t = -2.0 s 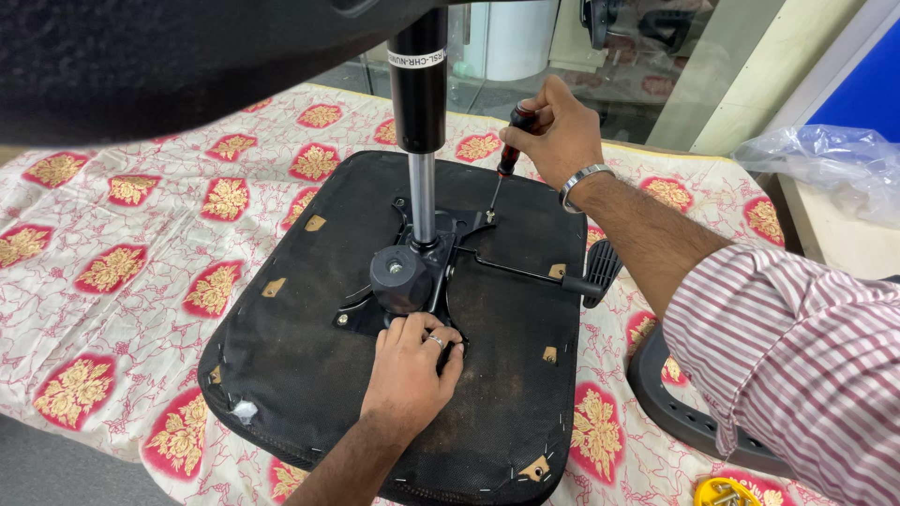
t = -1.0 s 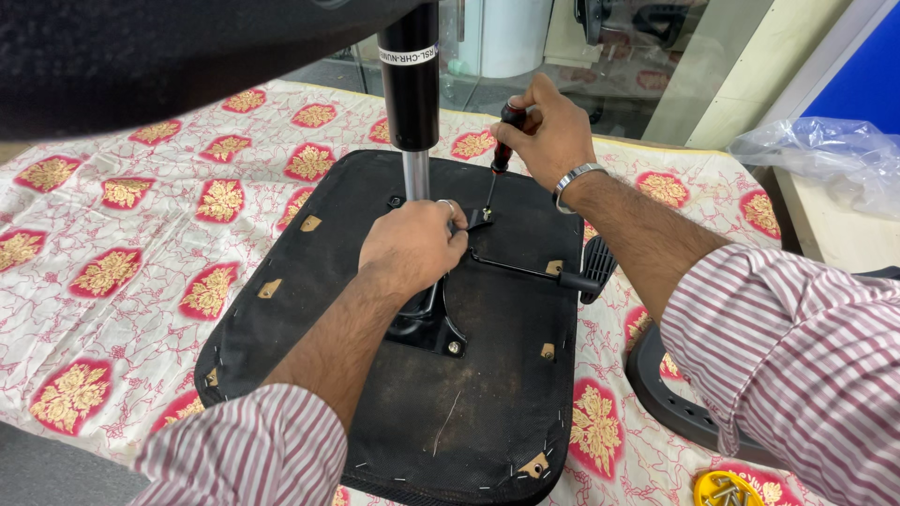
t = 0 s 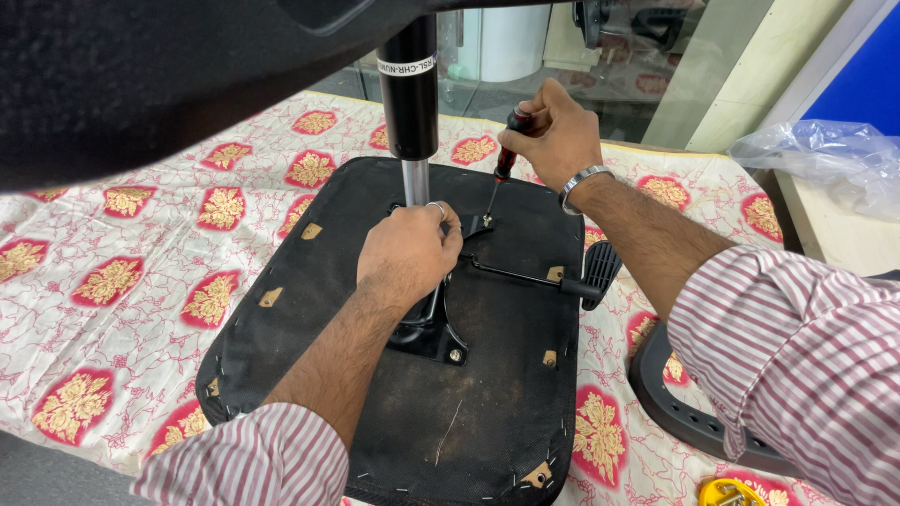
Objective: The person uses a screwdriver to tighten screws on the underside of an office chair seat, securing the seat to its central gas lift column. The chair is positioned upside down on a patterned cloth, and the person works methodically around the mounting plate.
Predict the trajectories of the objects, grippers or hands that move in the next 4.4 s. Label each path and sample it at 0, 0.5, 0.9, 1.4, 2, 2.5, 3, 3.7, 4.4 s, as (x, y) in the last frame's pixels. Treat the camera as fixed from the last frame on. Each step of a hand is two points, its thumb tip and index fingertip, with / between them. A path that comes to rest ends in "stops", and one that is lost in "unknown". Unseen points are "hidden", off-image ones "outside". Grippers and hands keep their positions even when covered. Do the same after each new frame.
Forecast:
right hand: (504, 137)/(534, 119) (497, 139)/(529, 119) (495, 138)/(531, 122) (500, 141)/(523, 118) (496, 141)/(525, 119) (501, 140)/(524, 118) (502, 142)/(530, 122) (518, 131)/(535, 113) (496, 135)/(512, 106)

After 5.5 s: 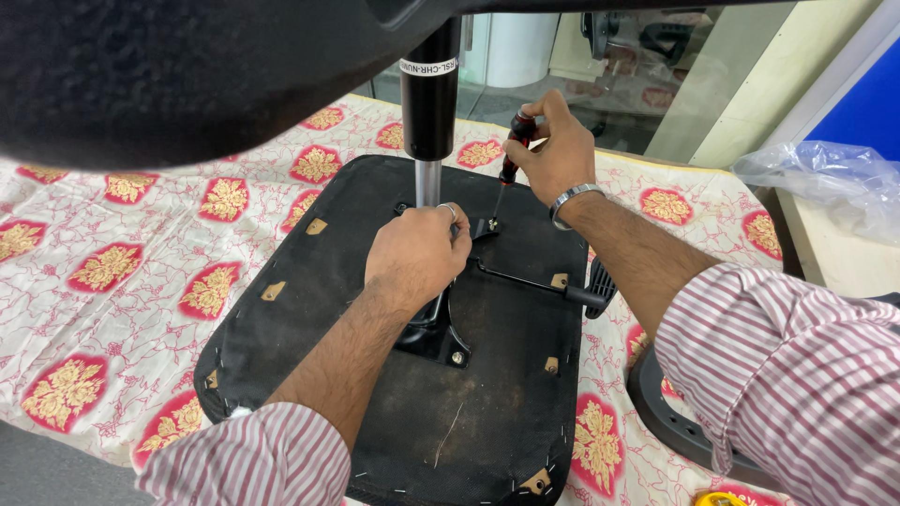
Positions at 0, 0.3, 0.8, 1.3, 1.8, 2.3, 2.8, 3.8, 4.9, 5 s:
right hand: (508, 145)/(531, 114) (509, 143)/(530, 112) (513, 145)/(535, 123) (513, 142)/(534, 122) (520, 139)/(545, 121) (520, 138)/(551, 125) (510, 136)/(542, 128) (515, 144)/(545, 130) (525, 149)/(544, 124) (527, 148)/(548, 126)

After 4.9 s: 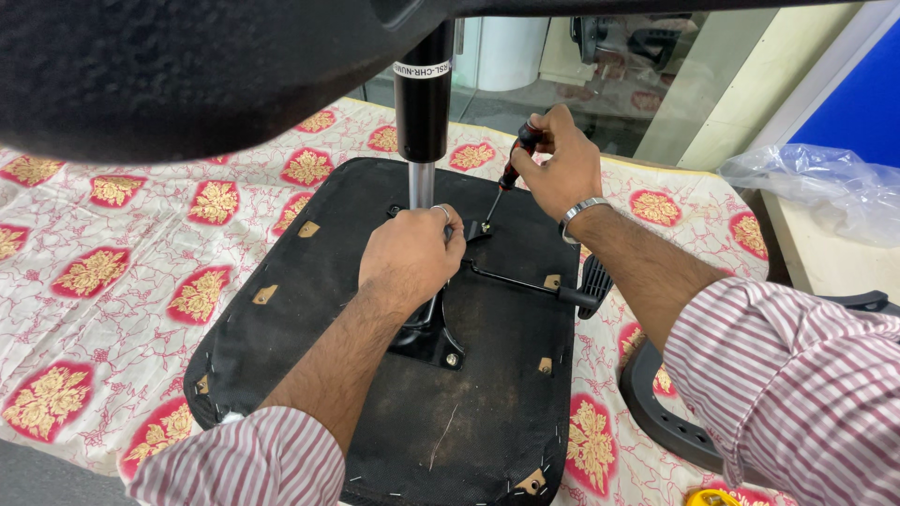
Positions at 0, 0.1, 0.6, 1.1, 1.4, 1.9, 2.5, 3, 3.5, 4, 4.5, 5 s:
right hand: (518, 151)/(537, 126) (520, 149)/(541, 128) (511, 147)/(532, 125) (519, 149)/(537, 130) (519, 149)/(537, 126) (517, 150)/(536, 126) (511, 150)/(534, 133) (500, 147)/(520, 129) (508, 146)/(525, 122) stops

